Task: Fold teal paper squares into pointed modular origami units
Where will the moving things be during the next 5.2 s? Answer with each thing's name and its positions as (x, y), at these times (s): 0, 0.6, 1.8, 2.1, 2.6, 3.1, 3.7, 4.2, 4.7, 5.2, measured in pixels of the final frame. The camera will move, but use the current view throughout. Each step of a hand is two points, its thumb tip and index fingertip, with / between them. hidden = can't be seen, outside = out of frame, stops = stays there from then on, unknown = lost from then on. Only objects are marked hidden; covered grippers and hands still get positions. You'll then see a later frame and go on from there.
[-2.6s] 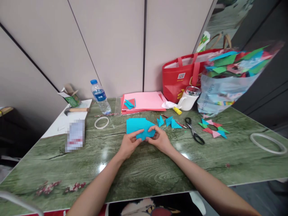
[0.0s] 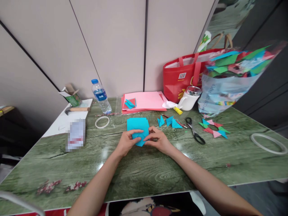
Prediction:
teal paper folded into a pointed unit: (141, 138) (142, 135) (143, 136) (146, 132) (146, 132) (146, 132) (146, 131) (146, 131) (144, 132) (144, 132)
left hand: (143, 139)/(143, 132) (145, 142)/(144, 131) (147, 143)/(145, 130) (146, 140)/(146, 132) (145, 140)/(145, 131) (143, 136)/(145, 132) (146, 140)/(145, 134) (147, 141)/(147, 136) (146, 141)/(146, 136) (144, 140)/(144, 135)
right hand: (145, 144)/(144, 142) (146, 140)/(147, 139) (146, 138)/(146, 137) (146, 137)/(147, 135) (146, 138)/(147, 135) (147, 137)/(148, 134) (147, 136)/(148, 134) (147, 137)/(147, 136) (148, 138)/(149, 133) (151, 137)/(149, 132)

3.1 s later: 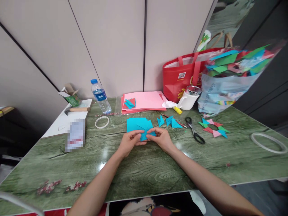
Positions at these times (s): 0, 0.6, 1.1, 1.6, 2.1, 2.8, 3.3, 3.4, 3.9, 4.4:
teal paper folded into a pointed unit: (146, 132) (146, 131) (146, 130) (144, 131) (143, 132) (142, 136) (142, 138) (142, 139) (142, 141) (142, 143)
left hand: (143, 136)/(145, 132) (145, 139)/(145, 134) (146, 141)/(147, 136) (145, 140)/(146, 136) (144, 139)/(144, 135) (142, 137)/(142, 130) (139, 132)/(139, 126) (139, 133)/(139, 127) (140, 134)/(138, 126) (141, 135)/(135, 124)
right hand: (146, 136)/(147, 134) (147, 136)/(147, 134) (146, 137)/(147, 135) (148, 138)/(148, 133) (150, 137)/(148, 132) (147, 137)/(147, 134) (148, 139)/(145, 134) (149, 140)/(144, 133) (149, 143)/(142, 129) (148, 144)/(140, 131)

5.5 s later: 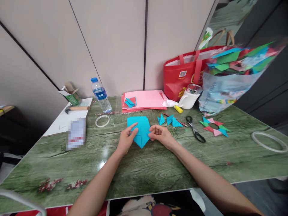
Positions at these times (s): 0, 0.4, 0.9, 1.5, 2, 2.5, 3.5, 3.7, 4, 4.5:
teal paper folded into a pointed unit: (141, 137) (141, 136) (142, 132) (145, 131) (145, 128) (145, 129) (146, 130) stops
left hand: (139, 130)/(138, 123) (140, 132)/(136, 136) (143, 135)/(142, 132) (145, 139)/(145, 134) (142, 135)/(141, 133) (144, 136)/(142, 136) (144, 136)/(142, 133) (144, 136)/(142, 133) (143, 135)/(141, 131) (141, 134)/(139, 129)

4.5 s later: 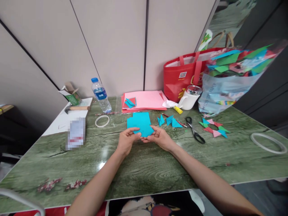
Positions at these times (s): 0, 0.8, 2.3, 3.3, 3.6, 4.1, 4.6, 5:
teal paper folded into a pointed unit: (145, 131) (144, 132) (143, 132) (145, 138) (149, 137) (150, 141) stops
left hand: (141, 134)/(139, 129) (143, 135)/(138, 124) (142, 136)/(139, 128) (145, 136)/(144, 138) (149, 139)/(148, 142) (153, 144)/(153, 149) stops
right hand: (148, 139)/(144, 130) (148, 134)/(150, 126) (145, 139)/(143, 130) (147, 134)/(148, 131) (149, 130)/(149, 132) (149, 129)/(149, 135) (147, 131)/(148, 135) (147, 130)/(146, 131)

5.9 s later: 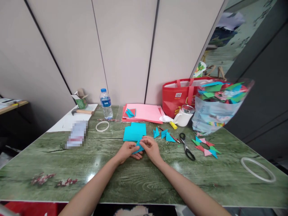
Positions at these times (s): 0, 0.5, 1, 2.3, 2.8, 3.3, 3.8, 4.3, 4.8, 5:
teal paper folded into a pointed unit: (140, 146) (138, 145) (139, 144) (138, 141) (139, 140) (140, 140) (141, 144) (142, 146) (139, 142) (138, 141)
left hand: (141, 147)/(141, 151) (140, 144)/(139, 147) (138, 143)/(139, 142) (137, 141)/(137, 143) (141, 144)/(140, 142) (141, 145)/(142, 147) (142, 146)/(142, 149) (143, 150)/(139, 157) (141, 146)/(136, 152) (139, 144)/(135, 151)
right hand: (141, 142)/(141, 141) (138, 147)/(136, 141) (138, 147)/(139, 144) (142, 142)/(144, 146) (143, 141)/(143, 139) (143, 141)/(142, 137) (142, 142)/(141, 142) (139, 147)/(139, 148) (142, 143)/(142, 145) (142, 143)/(142, 143)

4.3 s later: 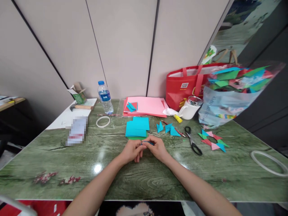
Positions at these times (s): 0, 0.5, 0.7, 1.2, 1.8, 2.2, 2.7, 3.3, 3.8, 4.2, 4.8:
teal paper folded into a pointed unit: (145, 143) (142, 138) (141, 137) (141, 134) (160, 121) (165, 128) stops
teal paper square: (141, 124) (141, 124) (141, 124) (141, 124) (141, 124) (141, 124) (138, 131) (137, 134) (139, 134) (140, 136) (140, 137)
left hand: (147, 147)/(142, 153) (144, 142)/(139, 148) (142, 141)/(138, 147) (140, 137)/(134, 145) (138, 139)/(141, 137) (139, 141)/(142, 137) (142, 139)/(136, 128) (139, 137)/(137, 134) (138, 135)/(137, 131) (136, 134)/(137, 131) (135, 134)/(136, 131)
right hand: (143, 143)/(143, 144) (145, 140)/(146, 141) (145, 139)/(145, 139) (146, 137)/(147, 136) (164, 127)/(162, 129) (151, 137)/(145, 132) (150, 139)/(146, 138) (146, 139)/(146, 138) (148, 137)/(145, 134) stops

